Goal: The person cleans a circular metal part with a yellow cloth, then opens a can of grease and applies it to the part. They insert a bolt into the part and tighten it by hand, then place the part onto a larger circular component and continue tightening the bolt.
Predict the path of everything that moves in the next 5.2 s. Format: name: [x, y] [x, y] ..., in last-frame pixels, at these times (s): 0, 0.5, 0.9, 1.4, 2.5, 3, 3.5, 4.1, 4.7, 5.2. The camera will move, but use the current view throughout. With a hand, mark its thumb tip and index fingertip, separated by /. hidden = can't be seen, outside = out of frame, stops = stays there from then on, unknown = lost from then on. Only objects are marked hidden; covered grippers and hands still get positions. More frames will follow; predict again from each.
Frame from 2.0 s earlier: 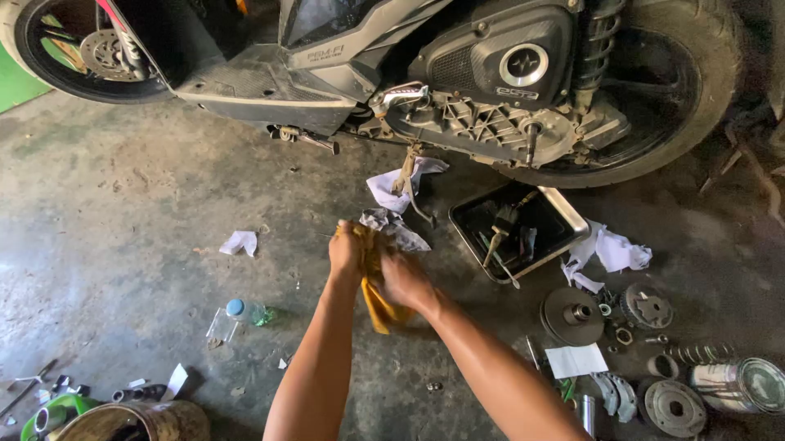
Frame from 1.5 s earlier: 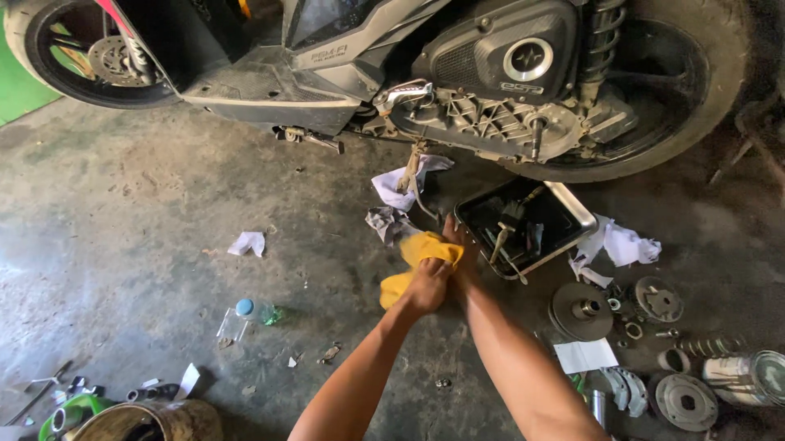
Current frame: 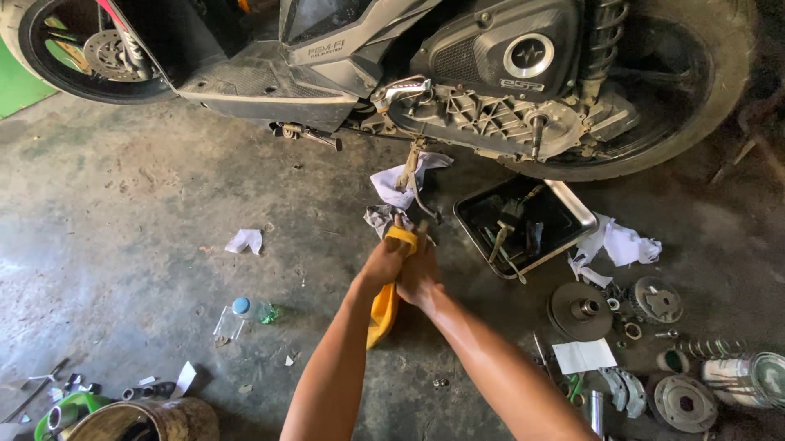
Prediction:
yellow cloth: [388, 282] [377, 293] [378, 296] [422, 297] [471, 299] [408, 270] [356, 325] [363, 319] [438, 351] [420, 331]
round metal pulley with hub: [580, 311] [580, 311] [580, 311] [580, 311] [580, 311] [575, 313] [470, 304] [406, 292] [412, 287] [411, 284]
left hand: [387, 238]/[389, 253] [373, 234]/[380, 245] [385, 235]/[394, 247] [439, 241]/[442, 254] [466, 261]/[466, 268] [388, 239]/[384, 239] [332, 294]/[327, 285] [362, 313]/[364, 315] [418, 359]/[414, 344] [395, 312]/[396, 301]
right hand: [391, 263]/[393, 235] [370, 291]/[378, 264] [381, 283]/[382, 259] [426, 238]/[425, 236] [609, 323]/[622, 310] [573, 315]/[581, 303] [471, 316]/[472, 295] [409, 310]/[402, 285] [465, 312]/[469, 307] [412, 321]/[431, 295]

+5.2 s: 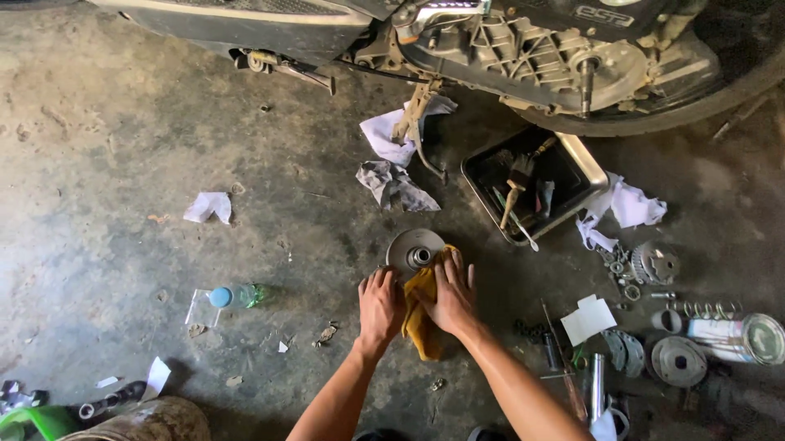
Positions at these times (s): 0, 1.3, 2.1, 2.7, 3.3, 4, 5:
yellow cloth: [426, 306] [446, 282] [411, 240] [429, 296] [418, 326] [448, 321] [450, 321]
round metal pulley with hub: [416, 256] [414, 259] [415, 265] [417, 269] [416, 273] [407, 273] [407, 273]
left hand: [403, 291]/[402, 278] [394, 274]/[384, 248] [394, 273]/[382, 249] [393, 276]/[383, 256] [397, 273]/[391, 260] [483, 325]/[482, 301] [515, 318]/[522, 293]
right hand: [417, 296]/[437, 266] [438, 259]/[429, 247] [401, 251]/[397, 243] [436, 282]/[438, 267] [432, 300]/[440, 296] [610, 331]/[621, 329] [656, 349]/[710, 347]

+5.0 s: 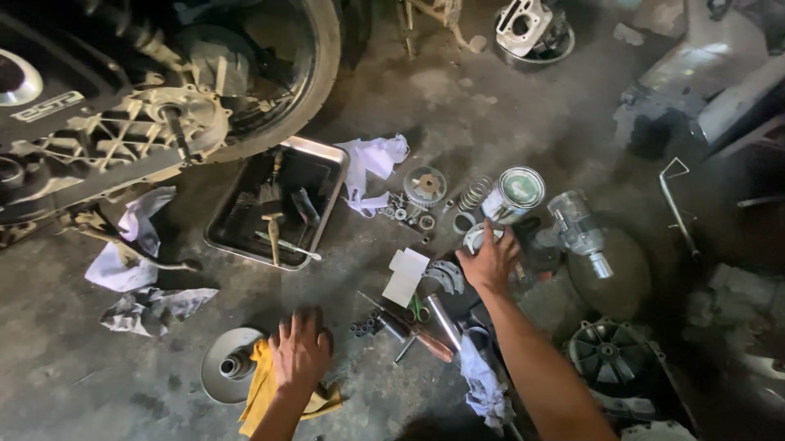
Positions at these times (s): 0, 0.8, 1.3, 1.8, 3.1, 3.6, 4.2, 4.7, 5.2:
yellow cloth: [272, 387] [273, 391] outside stops
round clutch plate with pins: [483, 239] [327, 268] [266, 331] [251, 340] [232, 375] [221, 375] [238, 366] stops
left hand: [323, 335]/[314, 309] [307, 350]/[298, 330] [267, 425]/[254, 420] [227, 420]/[228, 412] [214, 389]/[198, 382] [212, 384]/[197, 385] [227, 378]/[212, 384] [236, 366]/[217, 369] [213, 378]/[198, 380]
right hand: [457, 253]/[485, 220] [315, 290]/[323, 245] [247, 320]/[259, 315] [242, 317]/[243, 329] [291, 313]/[293, 309] [308, 313]/[311, 302] [449, 266]/[453, 257] [437, 285]/[437, 262] [436, 280]/[438, 265]

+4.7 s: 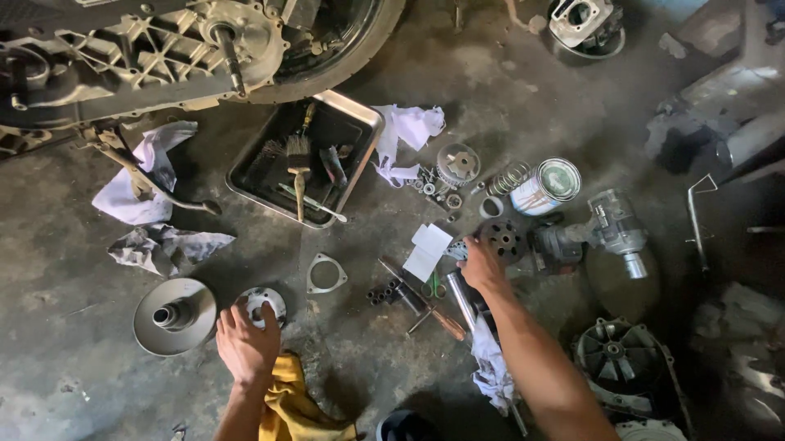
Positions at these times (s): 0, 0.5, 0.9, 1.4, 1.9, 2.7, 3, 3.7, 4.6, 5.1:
bunch of curved clutch shoes: [459, 250] [458, 247] [460, 245] [349, 246] [289, 262] [358, 249] [360, 250] hidden [359, 256] [359, 256]
left hand: [265, 306]/[245, 306] [245, 313]/[230, 312] [243, 314]/[232, 322] [243, 320]/[231, 321] [236, 334]/[225, 331] [305, 310]/[298, 299] [313, 309]/[307, 299] [383, 245]/[379, 228] [444, 213]/[441, 198] [458, 212]/[459, 192]
right hand: [462, 263]/[465, 241] [459, 259]/[463, 245] [454, 257]/[458, 240] [348, 261]/[341, 239] [288, 276]/[278, 255] [357, 261]/[349, 241] [365, 252]/[359, 240] [465, 229]/[468, 222] [517, 209]/[520, 206] [533, 178]/[555, 149]

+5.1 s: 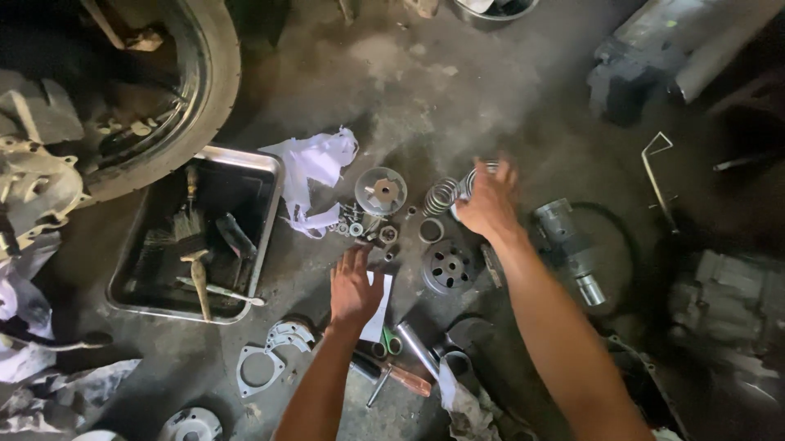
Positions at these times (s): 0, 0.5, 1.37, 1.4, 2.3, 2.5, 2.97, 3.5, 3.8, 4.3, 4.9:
grease can: [481, 190] [473, 207] [388, 188] [372, 201] outside outside outside outside stops
left hand: [378, 270]/[373, 246] [435, 246]/[430, 209] [328, 292]/[312, 251] [320, 299]/[303, 260] outside outside outside outside outside/[189, 436] outside/[179, 431] [220, 428]/[174, 410]
right hand: [460, 204]/[480, 161] [461, 230]/[483, 179] [370, 236]/[372, 162] [359, 248]/[356, 174] outside outside outside [372, 327]/[370, 315] [418, 336]/[417, 326] [375, 321]/[373, 312] [246, 254]/[242, 252]

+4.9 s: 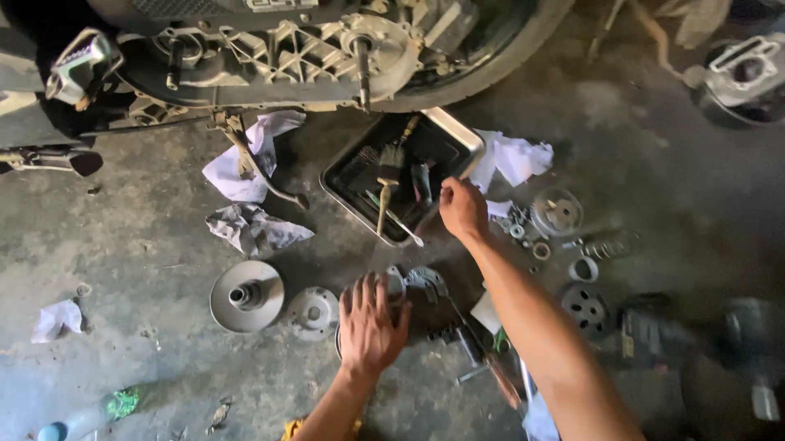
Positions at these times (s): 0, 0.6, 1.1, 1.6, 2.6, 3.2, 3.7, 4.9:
yellow cloth: [300, 430] hidden hidden hidden outside outside outside outside
small screwdriver: hidden hidden hidden [425, 150] [255, 314] [210, 343] [181, 359] [178, 346]
left hand: [407, 305]/[382, 273] [405, 311]/[383, 278] [407, 273]/[370, 245] [397, 238]/[369, 212] [300, 416]/[292, 392] [235, 376]/[250, 373] [169, 390]/[166, 366] [192, 376]/[181, 355]
right hand: [448, 197]/[447, 193] [411, 156]/[404, 134] [419, 156]/[419, 152] [431, 168]/[436, 157] [267, 325]/[259, 309] [222, 356]/[209, 343] [205, 380]/[186, 359] [189, 383]/[197, 349]

